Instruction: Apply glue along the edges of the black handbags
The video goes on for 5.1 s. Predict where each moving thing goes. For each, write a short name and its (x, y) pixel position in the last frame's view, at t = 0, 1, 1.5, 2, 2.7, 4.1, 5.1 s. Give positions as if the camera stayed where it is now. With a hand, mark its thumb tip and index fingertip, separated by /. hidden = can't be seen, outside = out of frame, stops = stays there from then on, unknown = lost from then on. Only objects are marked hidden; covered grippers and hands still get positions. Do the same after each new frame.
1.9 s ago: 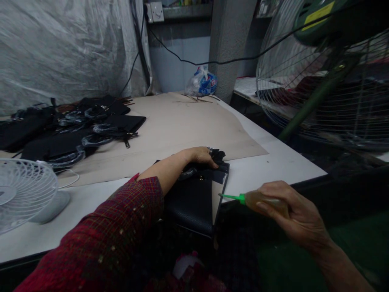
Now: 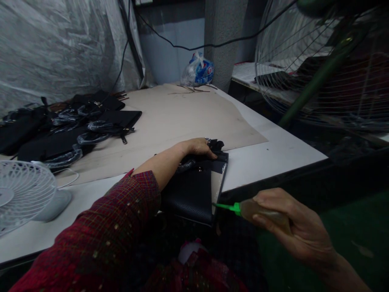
black handbag with beige side panels: (191, 186) (192, 186) (189, 187) (188, 157) (188, 165) (187, 171) (185, 173)
glue bottle with green nozzle: (260, 214) (266, 222) (285, 217) (270, 202) (252, 185) (250, 180) (250, 181)
left hand: (216, 160)/(212, 157) (215, 160)/(213, 157) (212, 161)/(208, 156) (198, 128)/(203, 124) (198, 137)/(200, 132) (196, 143)/(197, 134) (195, 147)/(196, 137)
right hand: (258, 217)/(257, 207) (262, 217)/(263, 208) (280, 213)/(285, 204) unknown

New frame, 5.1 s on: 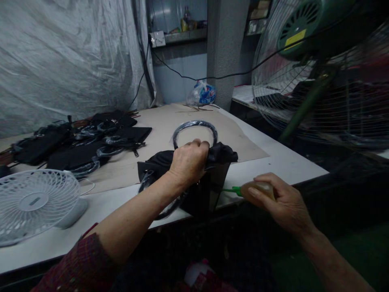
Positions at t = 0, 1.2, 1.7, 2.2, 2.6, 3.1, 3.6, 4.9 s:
black handbag with beige side panels: (194, 183) (195, 185) (194, 186) (193, 187) (192, 188) (192, 188) (190, 191) (189, 192)
glue bottle with green nozzle: (255, 192) (253, 193) (252, 202) (251, 208) (253, 210) (255, 202) (254, 214) (255, 223)
left hand: (203, 160)/(204, 151) (203, 162)/(204, 153) (200, 163)/(203, 153) (203, 163)/(203, 153) (204, 164)/(202, 154) (200, 164)/(202, 154) (201, 166)/(200, 156) (197, 168)/(196, 157)
right hand: (252, 189)/(254, 185) (251, 189)/(253, 185) (250, 203)/(251, 198) (249, 207)/(248, 202) (249, 207)/(249, 202) (253, 202)/(254, 196) (251, 212)/(251, 206) (250, 220)/(251, 211)

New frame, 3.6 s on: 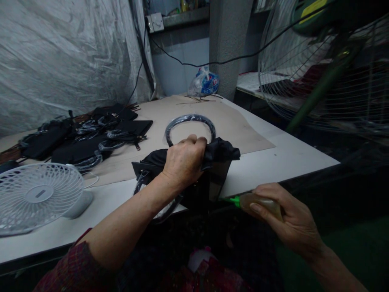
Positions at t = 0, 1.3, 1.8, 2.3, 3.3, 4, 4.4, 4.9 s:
black handbag with beige side panels: (192, 182) (191, 184) (177, 148) (197, 189) (194, 191) stops
glue bottle with green nozzle: (257, 204) (258, 214) (337, 207) (298, 193) (256, 179) (255, 180) (253, 187) (256, 192)
left hand: (203, 158)/(202, 147) (198, 159)/(198, 148) (172, 128)/(168, 126) (195, 179)/(196, 175) (191, 188)/(192, 189) (190, 191)/(190, 192) (190, 194)/(191, 193) (192, 196)/(191, 195)
right hand: (255, 203)/(255, 197) (254, 211)/(255, 202) (324, 196)/(340, 187) unknown

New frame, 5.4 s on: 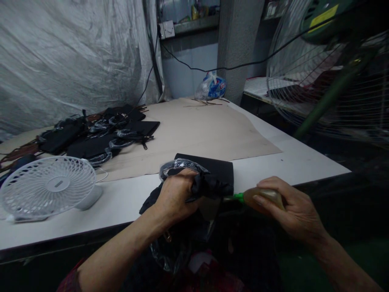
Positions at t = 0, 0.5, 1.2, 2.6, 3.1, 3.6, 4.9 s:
glue bottle with green nozzle: (260, 199) (262, 197) (264, 195) (262, 216) (270, 227) (269, 225) (272, 241)
left hand: (196, 196)/(196, 194) (198, 196)/(197, 195) (199, 196)/(199, 194) (202, 201)/(204, 194) (203, 201)/(203, 196) (202, 200)/(202, 197) (201, 206)/(201, 203)
right hand: (257, 194)/(256, 190) (260, 194)/(261, 189) (261, 192)/(262, 187) (261, 215)/(260, 206) (263, 221)/(261, 212) (260, 215)/(259, 206) (263, 235)/(261, 223)

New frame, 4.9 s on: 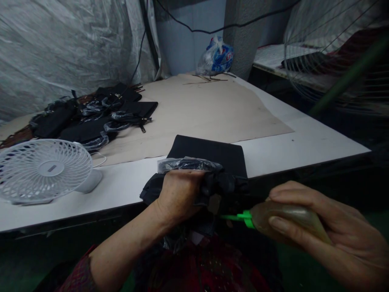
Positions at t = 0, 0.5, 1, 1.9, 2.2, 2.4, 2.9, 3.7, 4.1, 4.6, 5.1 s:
black handbag with beige side panels: (204, 180) (204, 179) (203, 178) (203, 179) (202, 179) (202, 179) (203, 178) (203, 178) (202, 178) (196, 164) (210, 128)
glue bottle with green nozzle: (283, 223) (278, 216) (283, 231) (289, 240) (289, 228) (288, 235) (292, 242) (289, 237) (281, 215) (349, 184) outside
left hand: (204, 188)/(203, 186) (205, 186)/(203, 185) (207, 185)/(205, 181) (205, 186)/(203, 185) (204, 186)/(202, 186) (204, 187)/(203, 183) (204, 187)/(201, 186) (204, 186)/(202, 186) (204, 188)/(204, 182) (188, 154)/(197, 146) (216, 137)/(217, 139)
right hand: (273, 217)/(271, 205) (273, 213)/(272, 202) (270, 223)/(266, 209) (269, 227)/(267, 212) (273, 222)/(274, 209) (275, 229)/(274, 216) (277, 231)/(275, 216) (274, 229)/(273, 215) (272, 213)/(276, 202) unknown

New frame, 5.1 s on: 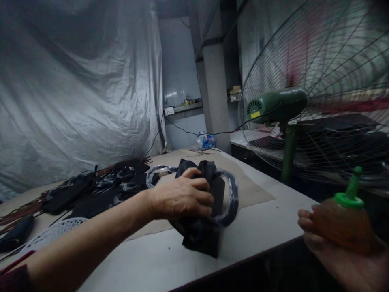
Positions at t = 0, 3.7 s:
black handbag with beige side panels: (199, 208) (198, 217)
glue bottle with green nozzle: (343, 221) (211, 165)
left hand: (204, 215)/(206, 217) (184, 207)/(200, 200)
right hand: (349, 216)/(314, 207) (215, 154)/(211, 157)

